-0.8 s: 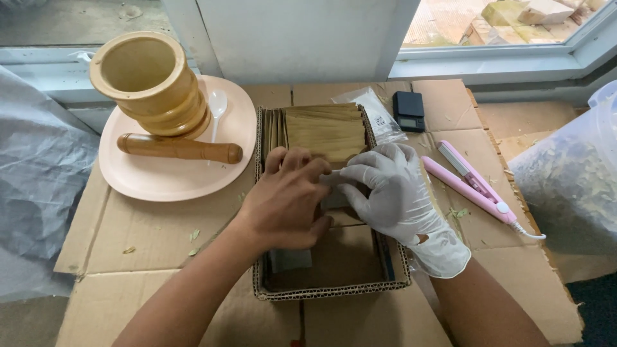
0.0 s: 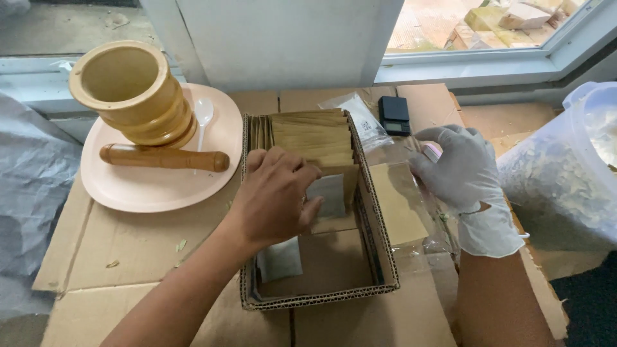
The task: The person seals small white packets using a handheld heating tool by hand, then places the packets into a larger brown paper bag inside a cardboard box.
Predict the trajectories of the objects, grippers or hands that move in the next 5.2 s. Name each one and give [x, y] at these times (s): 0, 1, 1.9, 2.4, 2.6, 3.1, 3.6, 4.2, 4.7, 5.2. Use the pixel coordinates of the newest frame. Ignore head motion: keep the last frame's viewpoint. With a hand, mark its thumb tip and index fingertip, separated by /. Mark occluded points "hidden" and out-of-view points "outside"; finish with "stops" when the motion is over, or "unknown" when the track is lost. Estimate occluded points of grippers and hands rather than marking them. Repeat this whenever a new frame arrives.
pink handheld heat sealer: [442, 169] [469, 179] [469, 161] [403, 150] [369, 164] [372, 159] [370, 157] [361, 165] stops
small white packet: [326, 197] [331, 201] [331, 201] [331, 201] [331, 201] [330, 194] [332, 183] [320, 184] stops
left hand: [324, 200]/[313, 179] [434, 178]/[426, 152] [433, 183]/[432, 152] [343, 186]/[352, 123] [311, 189]/[302, 155] [309, 175]/[304, 174] [310, 171]/[305, 167] [307, 170]/[308, 149] [314, 168]/[291, 162] [316, 165]/[291, 159]
right hand: [414, 156]/[418, 140] [450, 171]/[459, 152] [451, 170]/[467, 161] [372, 165]/[391, 119] [350, 176]/[361, 141] [358, 169]/[370, 139] [358, 169]/[369, 137] [351, 174]/[358, 141] stops

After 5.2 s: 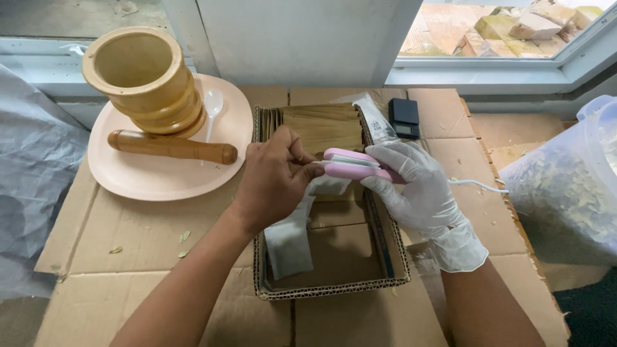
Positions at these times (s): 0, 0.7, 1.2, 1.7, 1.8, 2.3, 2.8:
left hand: [324, 166]/[300, 158] [323, 171]/[327, 167] [325, 172]/[329, 169] [324, 175]/[325, 172] [325, 179]/[326, 168] [334, 183]/[336, 166] [339, 189]/[324, 178]
right hand: [358, 177]/[366, 147] [362, 175]/[370, 153] [358, 177]/[363, 152] [359, 178]/[364, 152] [357, 178]/[364, 154] [355, 181]/[359, 156] [358, 184]/[370, 168]

